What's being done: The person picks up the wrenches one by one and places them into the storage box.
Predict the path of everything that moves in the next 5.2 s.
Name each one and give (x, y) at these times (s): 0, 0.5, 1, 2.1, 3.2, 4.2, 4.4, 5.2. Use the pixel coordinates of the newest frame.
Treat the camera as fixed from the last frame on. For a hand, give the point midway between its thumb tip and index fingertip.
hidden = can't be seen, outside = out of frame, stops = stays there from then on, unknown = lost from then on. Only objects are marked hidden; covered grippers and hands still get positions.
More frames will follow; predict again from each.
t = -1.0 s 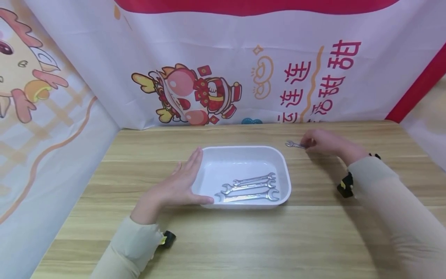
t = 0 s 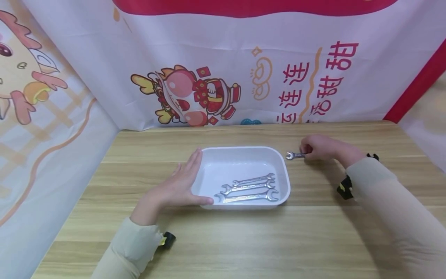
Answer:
small silver open-end wrench: (308, 155) (308, 155) (310, 156) (316, 150) (318, 147) (308, 146) (305, 147) (284, 147)
right hand: (301, 157) (299, 157) (300, 158) (307, 152) (310, 149) (300, 148) (296, 148) (277, 149)

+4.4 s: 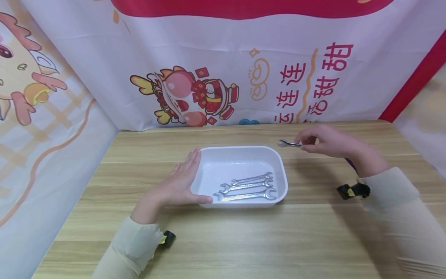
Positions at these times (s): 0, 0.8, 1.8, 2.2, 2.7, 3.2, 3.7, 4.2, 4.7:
small silver open-end wrench: (302, 146) (282, 146) (256, 158) (249, 161) (244, 166) (243, 169) (244, 171) (245, 174) (245, 175)
right hand: (294, 147) (275, 148) (250, 160) (242, 164) (239, 169) (237, 171) (238, 174) stops

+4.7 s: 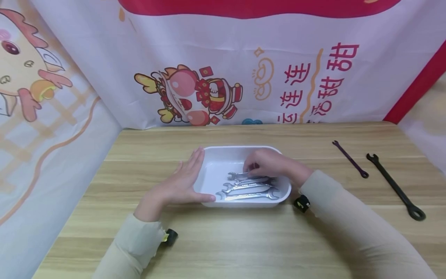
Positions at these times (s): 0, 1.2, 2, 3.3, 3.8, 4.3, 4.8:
right hand: (241, 175) (242, 175) (253, 167) (348, 149) (369, 152) (384, 159) (383, 169)

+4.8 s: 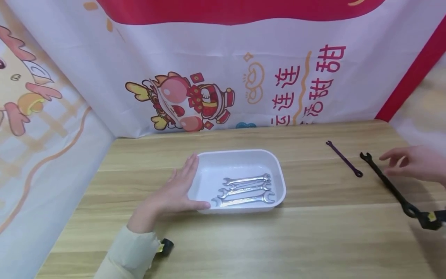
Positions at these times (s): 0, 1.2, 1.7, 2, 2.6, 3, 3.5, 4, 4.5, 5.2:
large black combination wrench: (389, 184) (388, 177) (388, 177) (388, 178) (387, 176) (393, 176) (396, 171) (405, 164) (406, 162) (387, 161)
right hand: (376, 167) (368, 168) (371, 173) (371, 174) (371, 172) (375, 172) (378, 167) (385, 160) (388, 157) (369, 156)

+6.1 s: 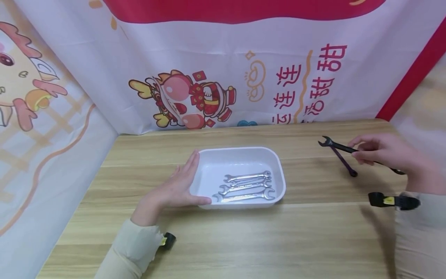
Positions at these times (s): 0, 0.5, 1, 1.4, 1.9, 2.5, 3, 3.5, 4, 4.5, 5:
large black combination wrench: (362, 154) (342, 153) (325, 156) (320, 153) (315, 152) (304, 151) (293, 151) (282, 153) (266, 154) (250, 155) (240, 162)
right hand: (346, 152) (327, 152) (312, 154) (306, 153) (301, 152) (290, 151) (281, 153) (270, 155) (256, 156) (241, 157) (232, 165)

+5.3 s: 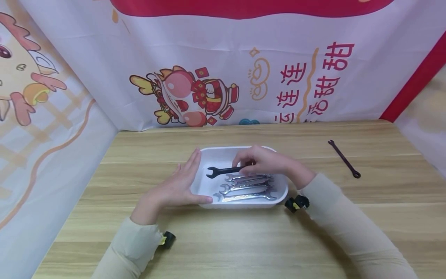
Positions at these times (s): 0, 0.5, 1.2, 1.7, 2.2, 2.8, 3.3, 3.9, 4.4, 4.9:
large black combination wrench: (241, 168) (242, 172) (242, 176) (242, 179) stops
right hand: (232, 171) (233, 174) (233, 177) (234, 180) (234, 181) (235, 179) (244, 175) (260, 163) (276, 151) (302, 144)

